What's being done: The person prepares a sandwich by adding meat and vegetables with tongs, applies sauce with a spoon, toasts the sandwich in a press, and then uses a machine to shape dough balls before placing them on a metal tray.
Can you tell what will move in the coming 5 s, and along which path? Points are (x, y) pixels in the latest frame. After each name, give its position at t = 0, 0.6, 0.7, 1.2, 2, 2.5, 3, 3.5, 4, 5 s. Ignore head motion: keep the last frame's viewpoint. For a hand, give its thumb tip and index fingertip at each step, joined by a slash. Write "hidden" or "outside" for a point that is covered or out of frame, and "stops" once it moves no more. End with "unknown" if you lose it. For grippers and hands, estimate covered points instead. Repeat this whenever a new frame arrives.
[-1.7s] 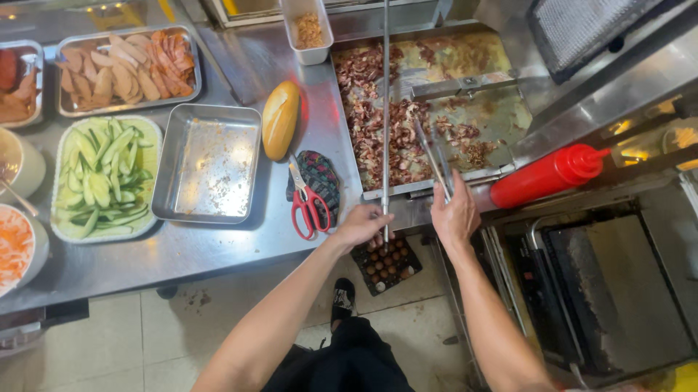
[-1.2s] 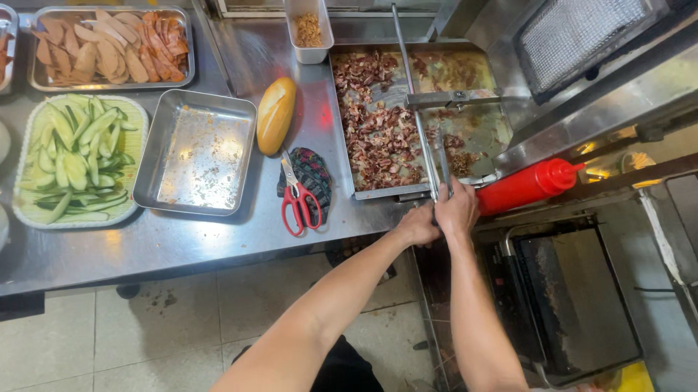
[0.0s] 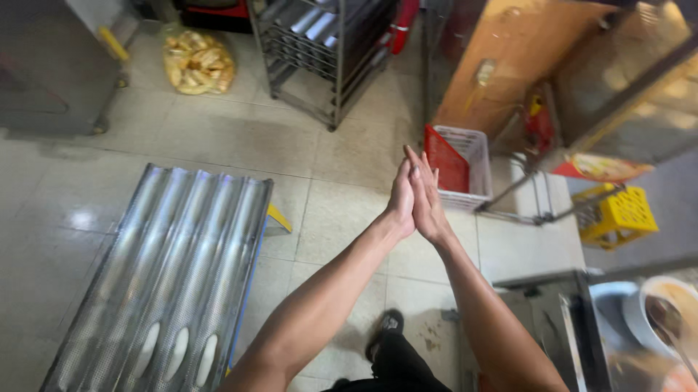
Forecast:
left hand: (412, 157)/(425, 150) (210, 37)/(200, 28) (173, 34)/(166, 27) outside outside outside outside unknown
right hand: (425, 171)/(418, 152) (259, 16)/(253, 19) outside/(217, 3) outside outside outside unknown

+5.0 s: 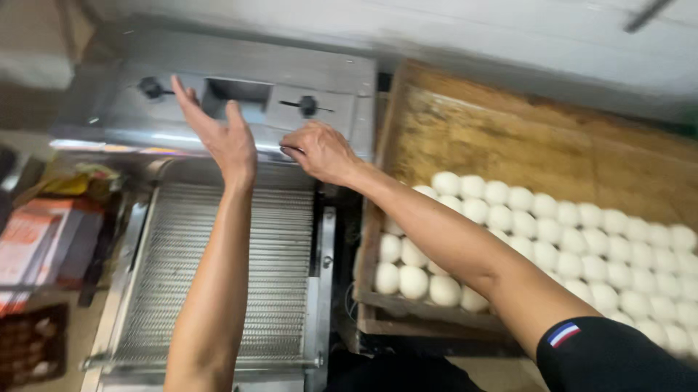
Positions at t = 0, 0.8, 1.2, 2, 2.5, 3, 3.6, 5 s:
white dough ball: (683, 237) (671, 231) (684, 234) (482, 123) (202, 102) hidden hidden hidden
white dough ball: hidden (468, 186) (468, 186) (381, 138) (248, 157) (249, 111) hidden hidden
white dough ball: hidden (450, 185) (437, 182) (368, 170) (255, 185) (271, 155) (261, 130) hidden
left hand: (233, 110)/(182, 86) (455, 190)/(453, 167) (464, 157)/(447, 156) (392, 146)/(369, 128) (223, 160)/(247, 149) (229, 144)/(253, 126) (227, 139)/(250, 114) (498, 181)/(492, 162)
right hand: (290, 153)/(288, 145) (648, 236)/(655, 209) (650, 234)/(664, 213) (456, 108)/(442, 97) (226, 100)/(223, 81) (244, 122)/(242, 100) (258, 140)/(253, 118) (507, 207)/(489, 182)

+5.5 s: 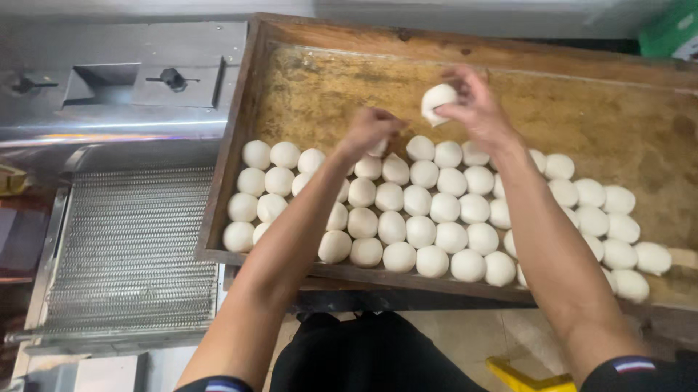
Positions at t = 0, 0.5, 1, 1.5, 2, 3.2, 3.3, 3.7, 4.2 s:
white dough ball: (440, 103) (337, 107) (235, 110) (135, 113) (109, 104) hidden hidden hidden hidden
white dough ball: hidden hidden hidden (132, 164) (123, 140) hidden hidden hidden hidden
white dough ball: (376, 145) (307, 160) (233, 176) (155, 193) (142, 164) (109, 80) (121, 101) hidden hidden

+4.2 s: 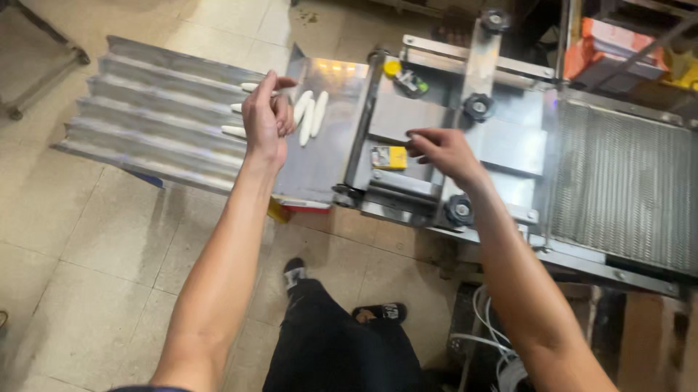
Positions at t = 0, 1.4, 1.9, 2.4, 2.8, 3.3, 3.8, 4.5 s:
elongated dough roll: hidden (206, 85) (202, 68) stops
elongated dough roll: hidden hidden hidden (328, 116) (272, 99) (199, 97) (195, 90) (195, 90)
elongated dough roll: hidden hidden hidden hidden (342, 118) (342, 118) (347, 117) (246, 150)
left hand: (271, 74)/(294, 85) (204, 82)/(211, 90) (194, 70)/(186, 71) (275, 104)/(282, 109) (265, 101)/(274, 99) (201, 99)/(203, 102) (230, 98)/(233, 98) (240, 145)/(246, 150)
right hand: (417, 139)/(409, 134) (213, 88)/(220, 86) (233, 80)/(238, 77) (329, 129)/(340, 131) (287, 106)/(287, 113) (206, 97)/(211, 94) (344, 121)/(354, 127) (245, 154)/(253, 147)

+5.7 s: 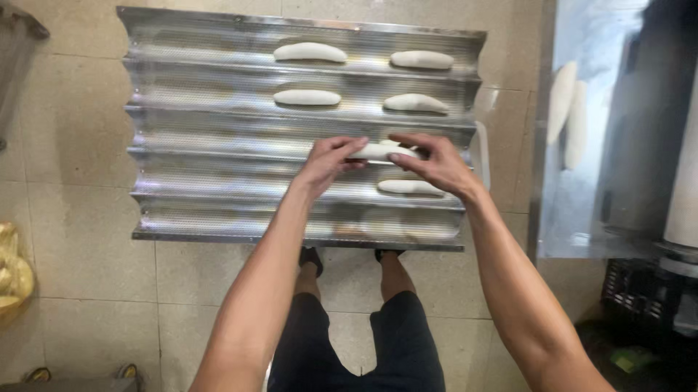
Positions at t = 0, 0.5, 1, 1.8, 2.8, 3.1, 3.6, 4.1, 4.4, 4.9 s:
elongated dough roll: (378, 151) (313, 139) (313, 139) (313, 139) (313, 139) (313, 139) (313, 139) hidden hidden hidden
elongated dough roll: (576, 125) (576, 125) (589, 124) (410, 223) (420, 220) (420, 220) (420, 220) hidden hidden hidden
elongated dough roll: (561, 100) (561, 100) (561, 100) (561, 100) (384, 188) (313, 179) (388, 233) hidden hidden hidden
left hand: (363, 141)/(368, 142) (287, 128)/(275, 126) (502, 142)/(497, 137) (392, 220)/(380, 212) (369, 175)/(373, 173) (297, 171)/(294, 171) (600, 184)/(590, 175) outside outside outside
right hand: (391, 161)/(390, 138) (454, 124)/(459, 112) (594, 128)/(602, 122) (443, 221)/(443, 205) (397, 196)/(393, 175) (343, 185)/(343, 171) (687, 220)/outside outside outside outside

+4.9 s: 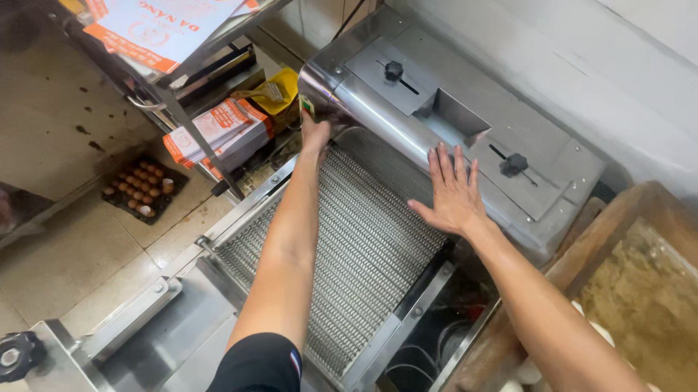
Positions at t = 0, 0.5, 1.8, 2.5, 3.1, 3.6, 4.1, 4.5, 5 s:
left hand: (326, 124)/(300, 108) (328, 188)/(328, 164) unknown
right hand: (410, 203)/(434, 149) (394, 189)/(422, 136) unknown

